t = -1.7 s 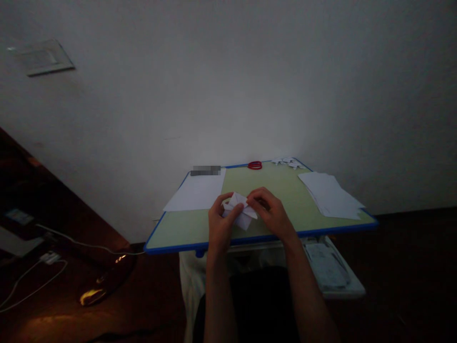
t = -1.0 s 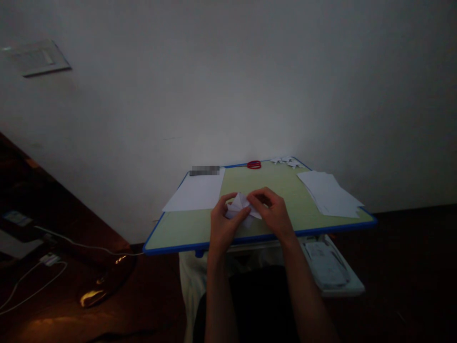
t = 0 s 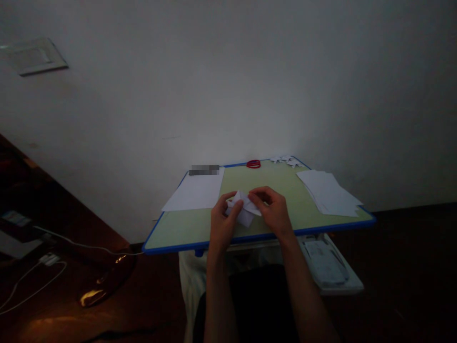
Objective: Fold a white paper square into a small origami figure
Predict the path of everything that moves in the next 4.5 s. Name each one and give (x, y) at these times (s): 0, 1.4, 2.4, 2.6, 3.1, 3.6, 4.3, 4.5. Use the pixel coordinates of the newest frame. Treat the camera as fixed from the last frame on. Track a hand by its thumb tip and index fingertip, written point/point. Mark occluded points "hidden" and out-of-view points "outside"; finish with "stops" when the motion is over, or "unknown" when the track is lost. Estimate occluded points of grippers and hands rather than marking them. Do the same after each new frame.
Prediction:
left hand: (244, 201)/(239, 195) (245, 205)/(234, 197) (242, 204)/(231, 195) stops

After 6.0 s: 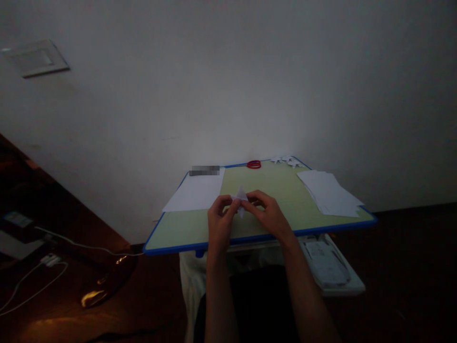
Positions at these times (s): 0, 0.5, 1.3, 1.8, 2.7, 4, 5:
right hand: (242, 201)/(240, 201) (239, 206)/(240, 203) (247, 197)/(244, 192) (247, 197)/(244, 192) (242, 205)/(238, 197) (241, 206)/(238, 199) (242, 205)/(243, 207)

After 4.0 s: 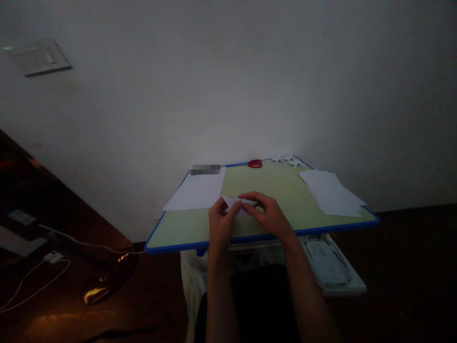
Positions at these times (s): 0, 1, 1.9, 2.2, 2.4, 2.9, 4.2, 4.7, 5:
folded white origami paper: (238, 202) (238, 203) (238, 202) (237, 202) (238, 202) (240, 202) (240, 199) (241, 193) (240, 195)
left hand: (242, 202)/(240, 198) (242, 202)/(241, 203) (242, 201)/(240, 203) (241, 201)/(240, 203) (241, 200)/(241, 201) (244, 201)/(243, 201) (238, 197)/(235, 186) (240, 197)/(237, 189) (242, 199)/(241, 196)
right hand: (242, 206)/(239, 198) (243, 204)/(244, 206) (243, 203)/(243, 204) (242, 204)/(243, 204) (243, 202)/(243, 203) (246, 201)/(247, 205) (248, 196)/(249, 189) (249, 195)/(258, 177) (248, 196)/(248, 189)

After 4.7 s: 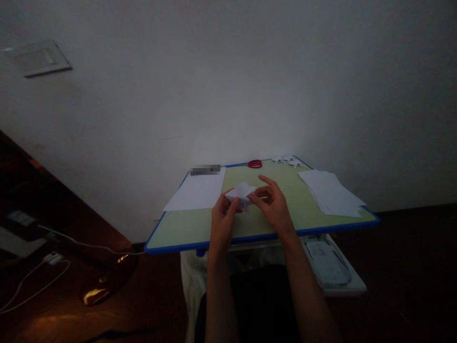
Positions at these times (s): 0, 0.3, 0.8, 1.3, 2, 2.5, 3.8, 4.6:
folded white origami paper: (241, 193) (240, 195) (240, 198) (241, 197) (242, 200) (238, 204) stops
left hand: (240, 198)/(238, 189) (242, 199)/(241, 196) (240, 197)/(239, 197) (243, 200)/(242, 199) (242, 205)/(244, 204) (238, 215)/(240, 214) (235, 211)/(235, 216) (232, 213)/(234, 212)
right hand: (249, 195)/(258, 178) (248, 197)/(248, 189) (247, 200)/(245, 189) (247, 198)/(246, 190) (245, 204)/(242, 204) (245, 215)/(238, 213) (243, 210)/(238, 209) (244, 211)/(238, 210)

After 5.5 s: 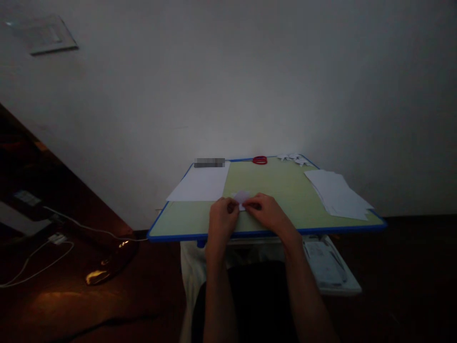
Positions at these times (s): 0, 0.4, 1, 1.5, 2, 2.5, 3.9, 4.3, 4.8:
left hand: (235, 208)/(239, 207) (235, 208)/(239, 206) (233, 213)/(243, 211) (231, 222)/(240, 209) (236, 218)/(242, 208) (234, 220)/(242, 209) (233, 224)/(240, 215) (240, 206)/(237, 214) (228, 193)/(225, 200)
right hand: (247, 207)/(241, 206) (248, 208)/(241, 206) (256, 209)/(241, 209) (256, 217)/(242, 211) (250, 215)/(244, 212) (250, 215)/(242, 209) (255, 219)/(250, 219) (249, 209)/(247, 210) (250, 201)/(249, 201)

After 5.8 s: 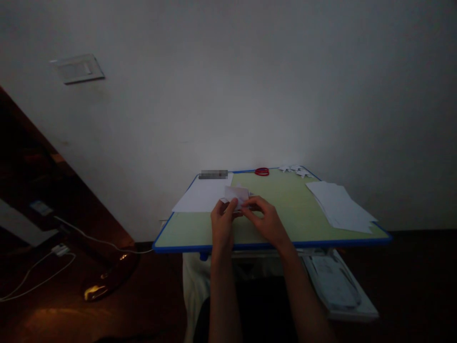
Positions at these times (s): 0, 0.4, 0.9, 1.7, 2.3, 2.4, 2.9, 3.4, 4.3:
folded white origami paper: (237, 197) (247, 201) (246, 203) (245, 204) (245, 206) (245, 206) (244, 210) (245, 210) (251, 204)
left hand: (237, 199)/(237, 199) (248, 203)/(246, 203) (245, 203)/(244, 206) (243, 201)/(243, 207) (242, 203)/(242, 210) (243, 202)/(242, 210) (240, 198)/(241, 211) (240, 198)/(242, 210) (253, 202)/(254, 210)
right hand: (242, 209)/(243, 208) (249, 201)/(249, 199) (249, 203)/(248, 205) (246, 204)/(248, 210) (247, 202)/(249, 210) (247, 201)/(250, 210) (247, 202)/(249, 212) (249, 199)/(253, 213) (258, 194)/(258, 207)

